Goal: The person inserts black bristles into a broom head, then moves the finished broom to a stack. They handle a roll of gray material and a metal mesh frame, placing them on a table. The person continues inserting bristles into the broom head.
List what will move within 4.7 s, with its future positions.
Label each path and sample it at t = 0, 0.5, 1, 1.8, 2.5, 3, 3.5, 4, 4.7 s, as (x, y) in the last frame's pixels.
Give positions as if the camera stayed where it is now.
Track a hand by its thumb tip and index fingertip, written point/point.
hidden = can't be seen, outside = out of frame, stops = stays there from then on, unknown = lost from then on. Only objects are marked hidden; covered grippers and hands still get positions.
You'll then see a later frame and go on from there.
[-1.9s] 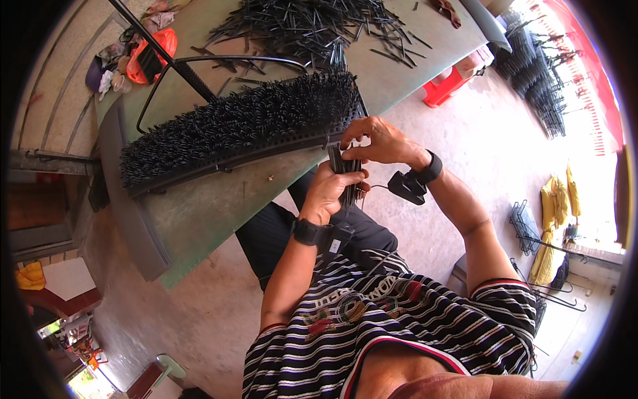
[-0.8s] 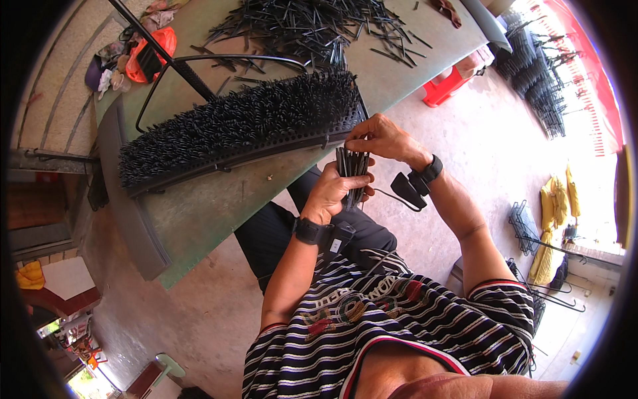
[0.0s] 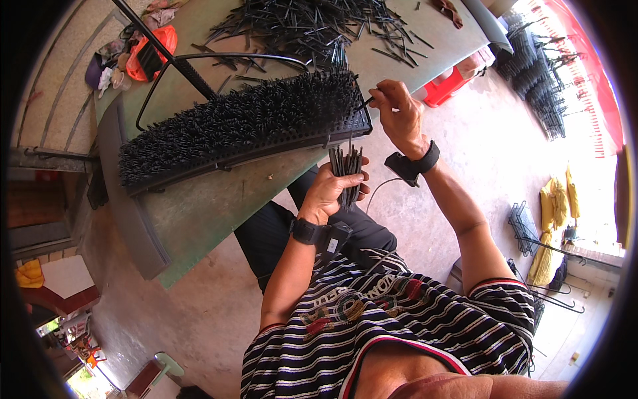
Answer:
bundle of black bristles: (346, 171) (344, 170) (349, 172) (349, 171) (343, 170) (338, 168) (340, 167) (341, 171) (362, 197)
single black bristle: hidden hidden hidden (357, 154) (355, 111) hidden hidden hidden hidden
left hand: (363, 178)/(365, 163) (360, 176)/(362, 162) (364, 178)/(367, 161) (367, 180)/(365, 161) (359, 175)/(359, 157) (353, 171)/(354, 154) (350, 167)/(357, 154) (349, 163)/(358, 157) (379, 190)/(381, 180)
right hand: (377, 91)/(381, 87) (361, 107)/(362, 104) (359, 141)/(359, 137) (355, 142)/(354, 137) (371, 100)/(376, 93) (352, 116)/(349, 110) (359, 138)/(357, 137) (355, 150)/(353, 149) (367, 185)/(353, 165)

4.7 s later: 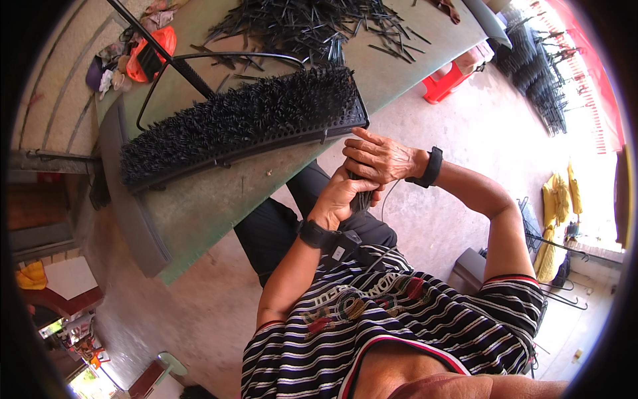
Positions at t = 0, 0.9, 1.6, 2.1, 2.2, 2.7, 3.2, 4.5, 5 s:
bundle of black bristles: (360, 192) (326, 161) stops
single black bristle: hidden hidden (341, 140) (358, 131) (371, 105) hidden hidden hidden hidden
single black bristle: hidden hidden hidden hidden hidden hidden hidden (353, 150) (359, 103)
left hand: (377, 184)/(379, 175) (338, 150)/(344, 149) (350, 158)/(349, 152) (342, 157)/(336, 152) (342, 158)/(335, 152) (341, 156)/(336, 151) (347, 157)/(347, 151) (352, 159)/(347, 150) (346, 162)/(343, 154)
right hand: (365, 180)/(351, 160) (329, 166)/(329, 177) (345, 142)/(344, 152) (371, 111)/(366, 103) (378, 99)/(381, 87) (361, 100)/(363, 93) (353, 120)/(353, 130) (355, 123)/(358, 127) (370, 91)/(376, 86)

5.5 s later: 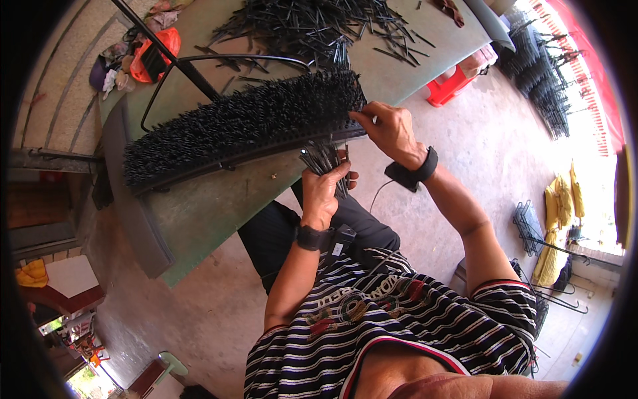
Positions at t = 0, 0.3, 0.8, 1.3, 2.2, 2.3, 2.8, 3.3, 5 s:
left hand: (349, 164)/(344, 155) (351, 163)/(344, 152) (342, 162)/(336, 154) (346, 162)/(340, 154) (339, 160)/(336, 155) (336, 158)/(332, 153) (345, 161)/(340, 151) stops
right hand: (356, 118)/(366, 116) (369, 110)/(367, 105) (357, 114)/(354, 108) (361, 125)/(359, 130) (366, 123)/(354, 113) (362, 150)/(348, 139) (379, 129)/(381, 117) (370, 106)/(370, 98) (385, 104)/(388, 98)

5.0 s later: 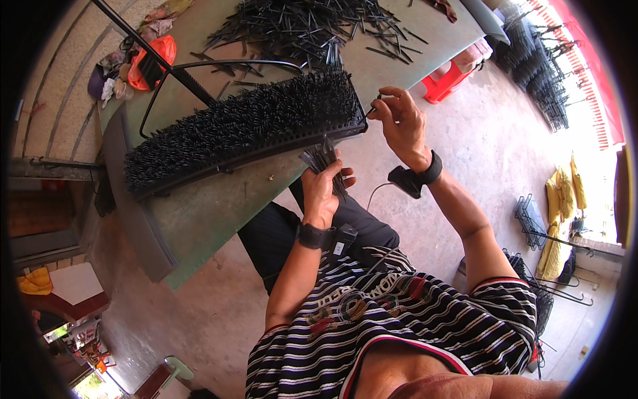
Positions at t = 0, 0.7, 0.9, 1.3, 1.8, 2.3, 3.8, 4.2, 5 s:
bundle of black bristles: (324, 161) (312, 163) (302, 166) (296, 179) (294, 185) (292, 188) (288, 175) (303, 185) (325, 191)
single black bristle: hidden hidden hidden hidden (311, 173) (307, 174) (311, 154) (350, 194) hidden
left hand: (341, 162)/(339, 153) (322, 156)/(321, 147) (300, 157)/(306, 142) (286, 165)/(297, 151) (301, 173)/(296, 158) (304, 176)/(294, 164) (306, 166)/(301, 161) (313, 177)/(315, 165) (339, 196)/(341, 179)
right hand: (378, 103)/(380, 96) (363, 123)/(362, 121) (344, 173)/(345, 176) (328, 190)/(329, 184) (336, 177)/(335, 182) (334, 183)/(333, 187) (334, 172)/(330, 180) (372, 174)/(376, 173) (326, 162)/(328, 158)

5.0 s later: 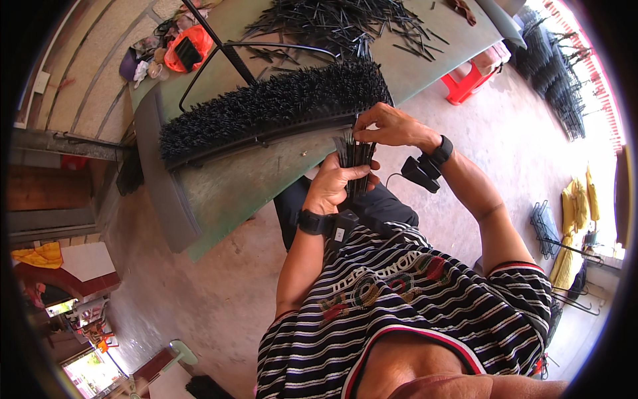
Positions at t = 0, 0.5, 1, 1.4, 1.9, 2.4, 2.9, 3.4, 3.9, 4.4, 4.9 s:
bundle of black bristles: (356, 163) (355, 156) (351, 150) (346, 145) (360, 162) (343, 147) (338, 138) (351, 130) (371, 110) (397, 53) (393, 59)
left hand: (369, 167)/(371, 153) (369, 163)/(372, 146) (357, 150)/(365, 135) (346, 141)/(355, 129) (360, 155)/(365, 154) (345, 138)/(358, 143) (341, 131)/(351, 136) (355, 124)/(362, 130) (383, 117)/(378, 108) (328, 99)/(339, 88) (216, 91)/(229, 86)
right hand: (358, 135)/(360, 135) (366, 117)/(365, 118) (387, 160)/(381, 148) (379, 171)/(369, 160) (353, 139)/(351, 128) (350, 169)/(357, 165) (345, 167)/(348, 161) (358, 154)/(355, 153) (374, 128)/(371, 136) (398, 70)/(405, 81) (400, 81)/(409, 75)

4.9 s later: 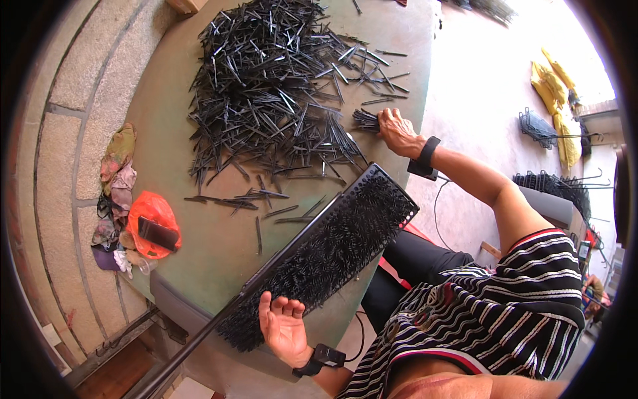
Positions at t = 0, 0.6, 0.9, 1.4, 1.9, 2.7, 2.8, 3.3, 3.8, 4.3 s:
bundle of black bristles: (369, 121) (372, 123) (369, 121) (374, 128) (384, 131) stops
black broom with hooked handle: (321, 255) (321, 255) (321, 255) (321, 255) (321, 255) (310, 252) (311, 257) (322, 269) (318, 247) (314, 256)
left hand: (267, 315)/(263, 292) (229, 309)/(248, 291) (254, 334)/(263, 322) (259, 326)/(269, 312) (224, 287)/(239, 263) (226, 258)/(226, 248) (227, 263)/(234, 247) (234, 307)/(254, 287) (252, 278)/(265, 262) (229, 275)/(241, 259)
right hand: (382, 133)/(385, 119) (427, 131)/(425, 114) (374, 134)/(378, 116) (381, 136)/(383, 130) (444, 149)/(446, 130) (551, 218)/(559, 201) (557, 211)/(564, 194) (564, 188)/(565, 173) (565, 151)/(565, 137) (558, 128)/(556, 115)

